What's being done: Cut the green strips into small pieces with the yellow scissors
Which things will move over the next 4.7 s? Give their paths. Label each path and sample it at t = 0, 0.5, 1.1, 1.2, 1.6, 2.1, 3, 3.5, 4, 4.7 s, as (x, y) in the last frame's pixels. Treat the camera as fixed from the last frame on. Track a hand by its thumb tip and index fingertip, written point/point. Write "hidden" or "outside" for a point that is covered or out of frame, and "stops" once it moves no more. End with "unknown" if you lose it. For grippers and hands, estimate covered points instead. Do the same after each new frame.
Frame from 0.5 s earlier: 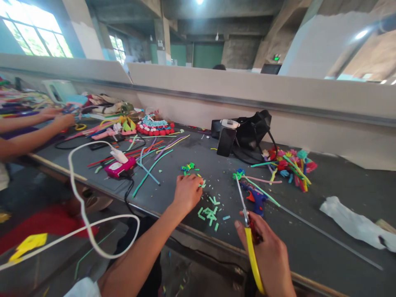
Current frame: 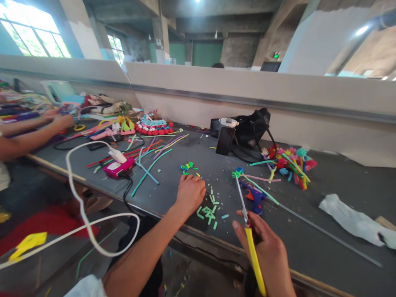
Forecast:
yellow-handled scissors: (247, 227) (246, 228) (246, 228) (245, 227) (247, 221) (255, 221) (232, 227) (233, 227) (244, 224) (260, 219)
short light green strip piece: hidden hidden hidden hidden (222, 196) (220, 192) (216, 182) (217, 183) (230, 205) hidden
left hand: (204, 188)/(203, 191) (202, 188)/(208, 191) (209, 196)/(208, 201) (209, 196)/(208, 201) (215, 200)/(217, 202) (233, 229)/(235, 229) (217, 189)/(216, 190) (218, 191)/(217, 191) (228, 212)/(227, 213) (234, 226)/(235, 229)
right hand: (237, 222)/(238, 216) (235, 223)/(236, 217) (234, 223)/(235, 218) (234, 223)/(234, 217) (234, 215)/(235, 210) (240, 215)/(242, 207) (228, 225)/(230, 214) (232, 227)/(231, 215) unknown

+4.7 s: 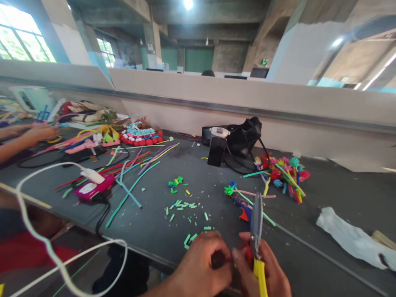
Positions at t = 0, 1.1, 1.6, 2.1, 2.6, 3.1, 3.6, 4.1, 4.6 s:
yellow-handled scissors: (257, 256) (224, 272) (225, 273) (226, 273) (285, 240) (246, 192) (248, 186) (249, 180) (262, 203)
short light green strip piece: hidden (206, 214) (207, 215) (208, 219) (225, 256) (223, 259) (224, 258) (219, 249) (213, 235)
green pipe-cleaner flower with stem: (241, 196) (241, 196) (241, 196) (241, 196) (241, 196) (241, 196) (241, 187) (241, 179) (247, 193)
left hand: (228, 267)/(229, 272) (208, 221)/(207, 224) (209, 221)/(208, 225) (210, 225)/(210, 227) (223, 263)/(221, 262) (221, 266)/(218, 262) (223, 263)/(219, 262) (218, 255)/(217, 255) (211, 243)/(210, 243)
right hand: (234, 247)/(241, 239) (214, 269)/(220, 252) unknown

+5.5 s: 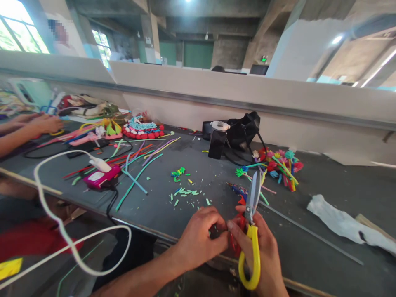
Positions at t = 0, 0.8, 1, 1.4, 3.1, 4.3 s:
yellow-handled scissors: (251, 225) (226, 235) (222, 236) (223, 237) (247, 232) (222, 241)
left hand: (227, 232)/(223, 237) (205, 199)/(203, 203) (202, 198)/(202, 199) (206, 201)/(204, 202) (225, 236)/(224, 243) (208, 201)/(209, 204)
right hand: (230, 222)/(239, 211) (217, 232)/(223, 220) (214, 234)/(218, 222) (214, 236)/(219, 224) (233, 227)/(233, 219) (215, 239)/(219, 227)

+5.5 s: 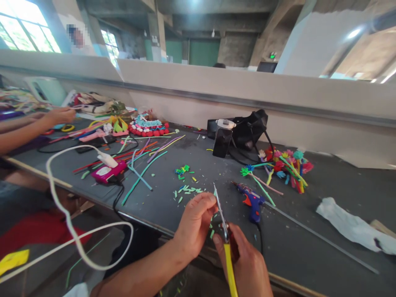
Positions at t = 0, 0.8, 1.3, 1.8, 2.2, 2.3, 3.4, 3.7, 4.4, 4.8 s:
yellow-handled scissors: (226, 239) (239, 238) (256, 240) (252, 239) (237, 239) (232, 236) (227, 237) (226, 238) (256, 235) (252, 232)
short light green strip piece: hidden hidden hidden hidden (211, 185) (210, 187) (211, 191) (211, 191) (234, 236) (229, 223)
left hand: (216, 199)/(216, 203) (215, 198)/(214, 204) (202, 195)/(207, 197) (214, 201)/(213, 207) (211, 188)/(210, 195) (209, 189)/(208, 195) (212, 193)/(211, 201) (211, 195)/(212, 203) (232, 239)/(227, 241) (232, 236)/(230, 241)
right hand: (217, 237)/(221, 232) (226, 234)/(226, 232) (241, 232)/(240, 231) (236, 232)/(235, 229) (228, 233)/(232, 225) (224, 231)/(229, 222) (222, 235)/(222, 232) (222, 235)/(221, 234) (236, 227)/(241, 216) (236, 224)/(239, 217)

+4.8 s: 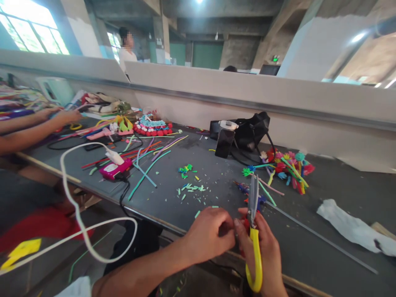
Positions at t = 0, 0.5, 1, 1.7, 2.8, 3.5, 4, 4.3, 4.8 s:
yellow-handled scissors: (253, 228) (248, 228) (229, 234) (229, 237) (256, 228) (229, 235) (227, 236) (226, 236) (247, 232)
short light green strip piece: (231, 218) (225, 205) (214, 189) (215, 191) hidden (213, 189) (213, 190) (213, 190) (200, 187)
left hand: (233, 230)/(232, 236) (226, 210)/(224, 215) (215, 195)/(213, 198) (216, 196)/(215, 200) (231, 236)/(230, 239) (213, 194)/(213, 197) (213, 194)/(212, 197) (214, 194)/(213, 199) (196, 187)/(200, 188)
right hand: (238, 220)/(241, 214) (235, 222)/(237, 215) (222, 231)/(225, 221) (221, 234)/(222, 226) (236, 222)/(241, 216) (219, 232)/(223, 225) (222, 232)/(222, 223) (222, 233)/(221, 229) (231, 225)/(232, 228)

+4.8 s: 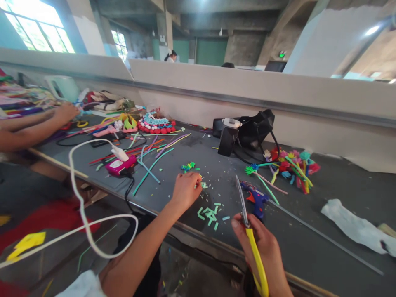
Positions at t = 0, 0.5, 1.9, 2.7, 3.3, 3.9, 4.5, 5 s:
yellow-handled scissors: (249, 228) (249, 228) (251, 228) (244, 234) (231, 235) (230, 234) (259, 227) (259, 224)
short light green strip piece: hidden hidden hidden (220, 191) (217, 187) (218, 190) (234, 232) hidden
left hand: (198, 184)/(202, 185) (216, 203)/(215, 210) (232, 227)/(232, 227) (220, 198)/(217, 198) (219, 194)/(216, 195) (221, 198)/(218, 199) (233, 235)/(230, 233) (231, 227)/(231, 230)
right hand: (233, 221)/(234, 224) (233, 223)/(234, 223) (236, 218)/(235, 225) (229, 229)/(234, 227) (221, 231)/(226, 232) (221, 229)/(223, 233) (235, 219)/(241, 212) (237, 218)/(243, 212)

